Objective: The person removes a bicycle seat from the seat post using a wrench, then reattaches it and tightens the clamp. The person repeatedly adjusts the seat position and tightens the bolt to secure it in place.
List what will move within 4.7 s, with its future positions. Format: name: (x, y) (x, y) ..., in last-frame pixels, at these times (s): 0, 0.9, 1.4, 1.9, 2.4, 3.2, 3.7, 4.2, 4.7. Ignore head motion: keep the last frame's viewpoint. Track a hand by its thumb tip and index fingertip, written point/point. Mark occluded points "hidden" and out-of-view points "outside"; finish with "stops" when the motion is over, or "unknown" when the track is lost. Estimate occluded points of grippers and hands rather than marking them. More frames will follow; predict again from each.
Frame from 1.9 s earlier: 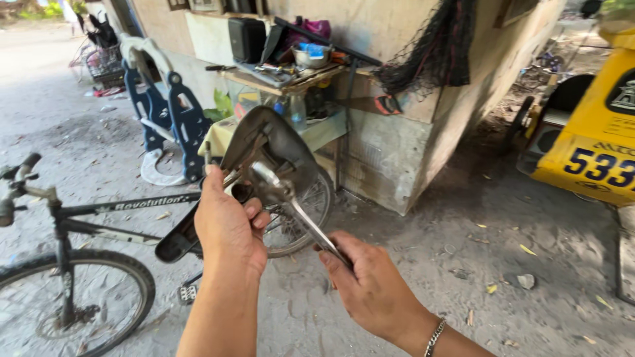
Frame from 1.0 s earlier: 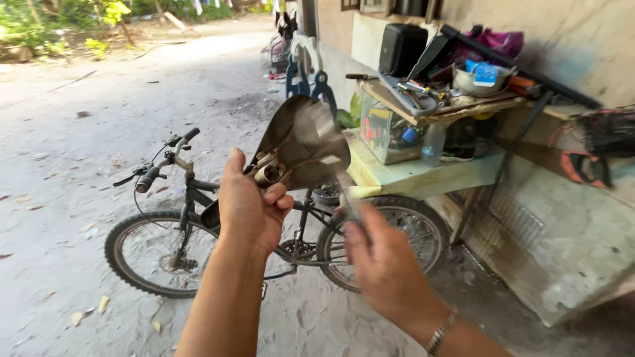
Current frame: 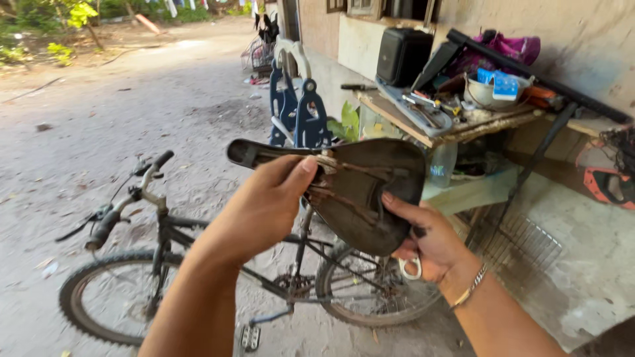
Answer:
black bicycle saddle: (352, 188) (266, 155) (307, 119) (319, 137) (318, 153) (321, 150) (287, 161) stops
silver adjustable wrench: (410, 260) (316, 163) (315, 200) (348, 166) (354, 168) (351, 171) (326, 130) (289, 135) (292, 132)
left hand: (314, 159)/(321, 180) (211, 121)/(225, 151) (208, 96)/(215, 99) (268, 87)/(283, 99) (264, 110)/(288, 125) (281, 115)/(274, 115) (284, 138)/(260, 134) (283, 136)/(263, 126) (289, 137)/(263, 129)
right hand: (390, 200)/(380, 211) (304, 168)/(302, 165) (324, 148)/(315, 160) (341, 161)/(339, 171) (336, 171)/(338, 172) (335, 169)/(336, 169) (329, 158)/(326, 173) (297, 162)/(301, 162) (302, 160)/(305, 156)

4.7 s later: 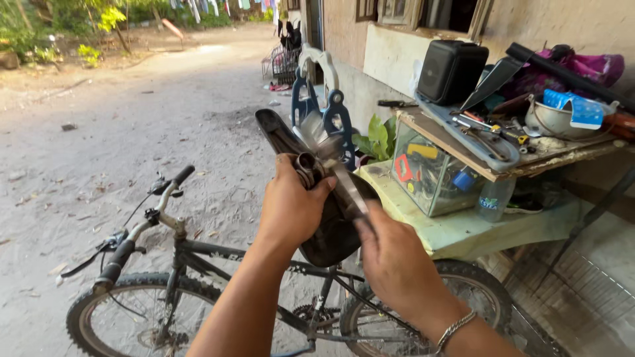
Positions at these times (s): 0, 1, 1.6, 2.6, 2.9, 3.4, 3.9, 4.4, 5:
black bicycle saddle: (332, 210) (337, 196) (350, 165) (333, 208) (317, 221) (315, 219) (310, 221) (322, 205) (338, 201)
silver adjustable wrench: (342, 181) (415, 181) (457, 129) (401, 174) (380, 184) (370, 186) (320, 208) (385, 189) (404, 200)
left hand: (331, 180)/(299, 168) (306, 171)/(312, 169) (339, 189)/(340, 167) (275, 174)/(301, 179) (258, 186)/(282, 189) (312, 194)/(284, 190) (309, 197)/(283, 185) (289, 163)/(300, 182) (303, 169)/(313, 171)
right hand: (356, 218)/(357, 211) (388, 201)/(397, 184) (423, 158)/(440, 135) (386, 210)/(382, 201) (365, 224)/(359, 211) (376, 216)/(371, 216) (337, 243)/(331, 228) (363, 219)/(379, 207) (376, 212)/(382, 206)

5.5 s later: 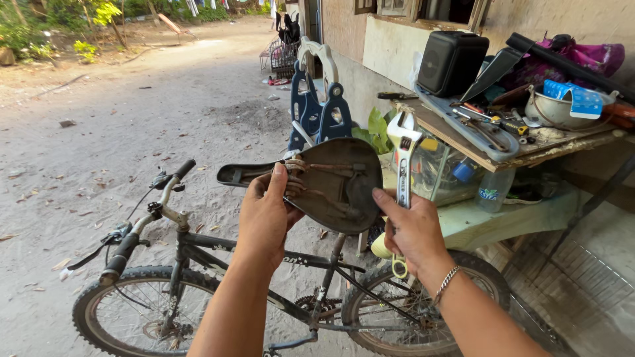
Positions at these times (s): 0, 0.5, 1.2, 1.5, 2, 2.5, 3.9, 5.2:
black bicycle saddle: (322, 182) (343, 205) (399, 202) (435, 204) (462, 206) (426, 209) (431, 180) (338, 221)
silver adjustable wrench: (403, 188) (395, 226) (438, 241) (471, 251) (505, 229) (466, 233) (453, 223) (395, 237)
rusty metal seat post: (338, 246) (338, 246) (338, 246) (338, 246) (338, 246) (338, 246) (346, 86) (148, 211)
left hand: (277, 168)/(290, 174) (311, 178)/(306, 178) (358, 168)/(364, 173) (385, 168)/(382, 170) (341, 202)/(339, 208) (343, 235)/(331, 225) (317, 120)/(343, 103) (265, 182)/(245, 170)
right hand: (376, 193)/(375, 200) (377, 222)/(375, 226) (426, 222)/(424, 228) (455, 229)/(457, 238) (489, 229)/(486, 235) (450, 228)/(449, 233) (445, 204)/(448, 211) (364, 250)/(360, 245)

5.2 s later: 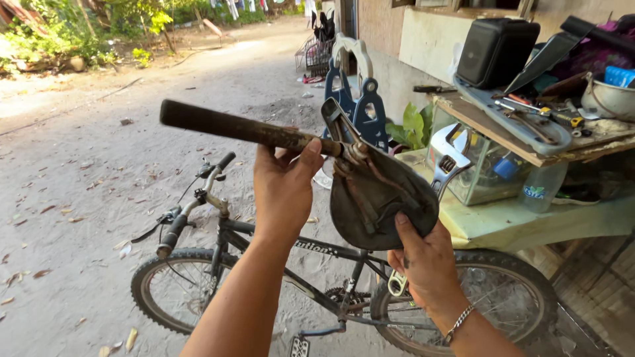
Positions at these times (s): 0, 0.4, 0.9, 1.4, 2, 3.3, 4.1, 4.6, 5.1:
black bicycle saddle: (375, 188) (347, 187) (351, 198) (357, 205) (346, 208) (334, 201) (325, 207) (325, 215) (328, 217)
silver adjustable wrench: (429, 203) (406, 201) (406, 208) (399, 219) (387, 232) (376, 237) (377, 205) (369, 218) (367, 232)
rusty metal seat post: (253, 130) (206, 146) (217, 140) (228, 138) (217, 134) (223, 120) (198, 144) (191, 144) (206, 138)
left hand: (314, 146)/(296, 137) (282, 150)/(265, 145) (292, 159)/(281, 143) (298, 170)/(293, 151) (285, 168)/(286, 153) (282, 155)/(276, 147) (274, 146)/(276, 156) (274, 153)/(271, 168) (276, 156)/(274, 159)
right hand: (399, 214)/(395, 211) (370, 218)/(368, 211) (375, 226)/(371, 220) (375, 227)/(373, 231) (367, 227)/(362, 228) (360, 230)/(361, 219) (345, 240)/(349, 220) (344, 244)/(347, 234) (339, 242)/(341, 240)

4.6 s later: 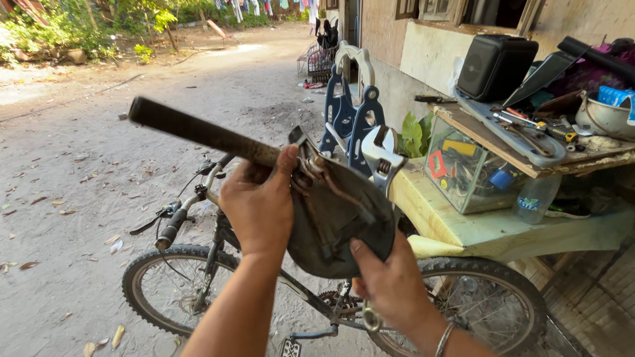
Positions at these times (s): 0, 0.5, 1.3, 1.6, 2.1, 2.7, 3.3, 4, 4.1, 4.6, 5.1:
black bicycle saddle: (335, 213) (339, 215) (336, 211) (331, 219) (338, 216) (348, 164) (368, 181) (391, 190) (386, 189) (392, 211) (390, 220)
silver adjustable wrench: (379, 218) (378, 231) (379, 234) (377, 229) (379, 223) (412, 149) (421, 164) (485, 200) (492, 226) (493, 300) (455, 294)
rusty metal seat post: (213, 135) (228, 130) (233, 120) (217, 153) (207, 145) (285, 212) (330, 227) (367, 238) (367, 229) (369, 237) (364, 248)
left hand: (291, 149)/(286, 164) (294, 151)/(290, 155) (289, 169)/(281, 156) (288, 173)/(284, 173) (287, 168)/(284, 161) (291, 168)/(319, 157) (334, 186)/(363, 201) (376, 208)/(367, 206) (373, 202)/(367, 201) (380, 223)/(372, 214) (379, 231)/(372, 227)
right hand: (353, 243)/(356, 234) (350, 240)/(351, 239) (358, 241)/(353, 239) (352, 240)/(355, 239) (360, 242)/(360, 231) (396, 177)/(388, 160) (424, 174)/(409, 162) (490, 221)/(492, 210) (496, 256)/(493, 248) (489, 328)/(490, 328) (447, 315)/(451, 315)

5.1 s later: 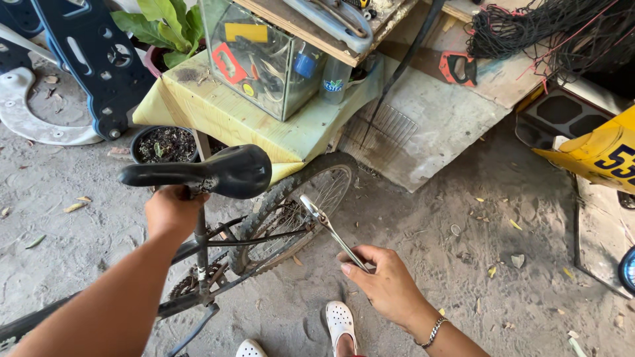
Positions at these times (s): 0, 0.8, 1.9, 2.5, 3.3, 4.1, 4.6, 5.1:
black bicycle saddle: (210, 174) (217, 175) (209, 183) (201, 183) (216, 185) (209, 174) (210, 111) (164, 121)
silver adjustable wrench: (337, 238) (299, 154) (241, 131) (232, 126) (256, 146) (247, 126) (269, 178) (261, 164)
rusty metal seat post: (200, 228) (193, 234) (192, 248) (187, 260) (192, 256) (135, 170) (63, 63) outside
left hand: (206, 197)/(192, 196) (206, 199)/(191, 189) (197, 204)/(187, 198) (196, 205)/(187, 199) (199, 207)/(191, 203) (198, 194)/(193, 189) (175, 67)/(171, 64) (176, 74)/outside
right hand: (345, 268)/(342, 259) (283, 163)/(290, 169) (217, 146)/(233, 151) (215, 141)/(240, 146) (240, 150)/(250, 160) (230, 130)/(248, 141) (242, 159)/(256, 164) (211, 167)/(234, 167)

